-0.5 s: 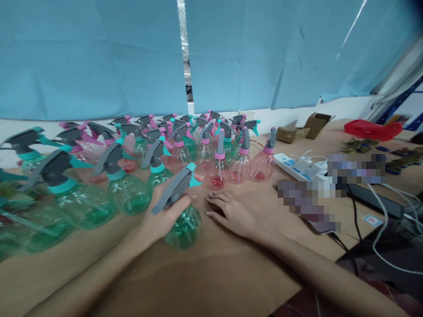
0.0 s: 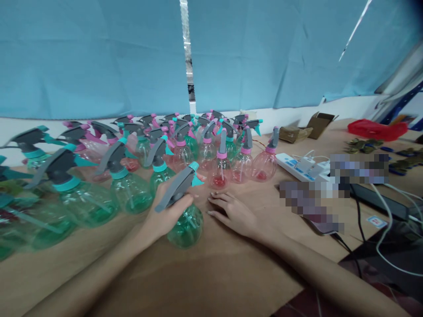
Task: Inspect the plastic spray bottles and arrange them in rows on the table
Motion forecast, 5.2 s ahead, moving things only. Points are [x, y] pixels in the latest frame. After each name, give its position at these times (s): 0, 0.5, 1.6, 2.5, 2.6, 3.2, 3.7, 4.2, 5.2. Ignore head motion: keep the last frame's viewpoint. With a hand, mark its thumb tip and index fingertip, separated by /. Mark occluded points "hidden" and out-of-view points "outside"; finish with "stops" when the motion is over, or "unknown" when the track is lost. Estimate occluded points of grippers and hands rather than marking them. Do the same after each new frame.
green spray bottle: [184, 214] [183, 217] hidden [181, 218] [181, 219] [180, 226] [193, 220] [196, 205] [191, 176]
right hand: [210, 213]/[207, 201] [210, 215]/[207, 202] [210, 215]/[206, 202] [211, 211]/[205, 206] [212, 210]/[206, 207] [205, 231]/[206, 212] [178, 250]/[194, 194] [188, 219]/[200, 186] [190, 186]/[201, 163]

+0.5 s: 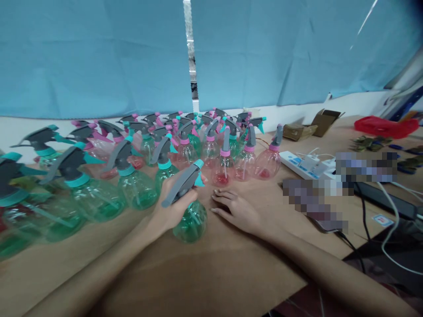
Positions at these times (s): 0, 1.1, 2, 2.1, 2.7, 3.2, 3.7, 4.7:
green spray bottle: [189, 210] hidden [188, 211] [188, 212] [187, 218] [198, 214] [201, 200] [195, 172]
right hand: [214, 211]/[211, 198] [213, 211]/[210, 199] [215, 207]/[209, 202] [215, 206]/[210, 204] [209, 226]/[210, 208] [184, 243]/[199, 190] [193, 214]/[204, 183] [194, 183]/[204, 160]

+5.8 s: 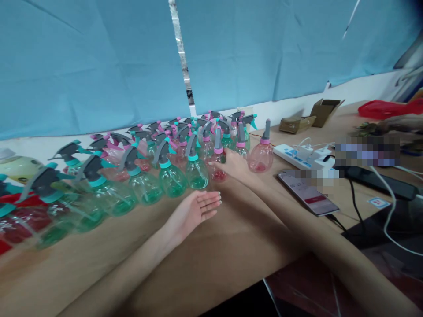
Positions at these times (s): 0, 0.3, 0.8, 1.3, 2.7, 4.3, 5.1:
pink spray bottle: [217, 163] [221, 170] [212, 190] [187, 209] [189, 202] hidden [192, 200]
left hand: [204, 192]/[217, 194] [206, 192]/[219, 195] [203, 186]/[202, 177] [194, 189]/[200, 175] [194, 185]/[199, 181] unknown
right hand: [211, 162]/[222, 154] [214, 170]/[227, 163] [207, 204]/[219, 182] [177, 236]/[186, 197] [214, 200]/[215, 194] [213, 201]/[212, 194] [213, 201]/[210, 193]

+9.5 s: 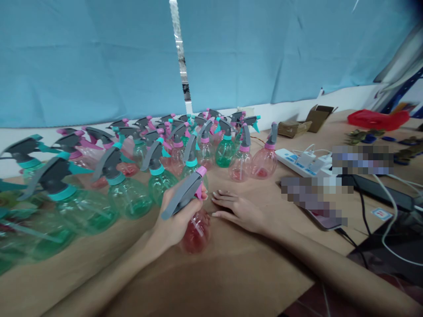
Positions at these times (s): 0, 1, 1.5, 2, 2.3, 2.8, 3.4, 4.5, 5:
left hand: [200, 198]/[204, 198] [201, 196]/[201, 197] [202, 197]/[202, 195] [202, 197]/[203, 193] [202, 197]/[209, 183] [199, 199]/[203, 196] [200, 197]/[203, 200] [199, 199]/[209, 183] [199, 198]/[207, 187]

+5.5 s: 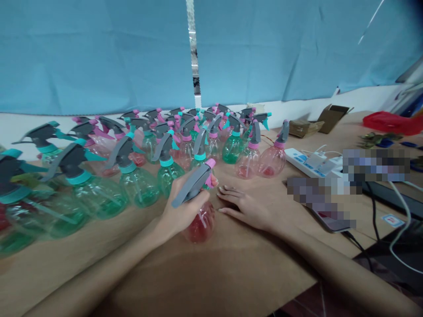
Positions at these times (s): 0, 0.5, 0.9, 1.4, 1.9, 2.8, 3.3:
pink spray bottle: [199, 210] [199, 211] [200, 210] [200, 210] [200, 209] [202, 211] [219, 199]
right hand: [222, 213]/[215, 194] [222, 212]/[215, 195] [222, 212]/[215, 194] [222, 212]/[215, 194] [222, 212]/[215, 195] [222, 218]/[216, 196] [226, 232]/[225, 186]

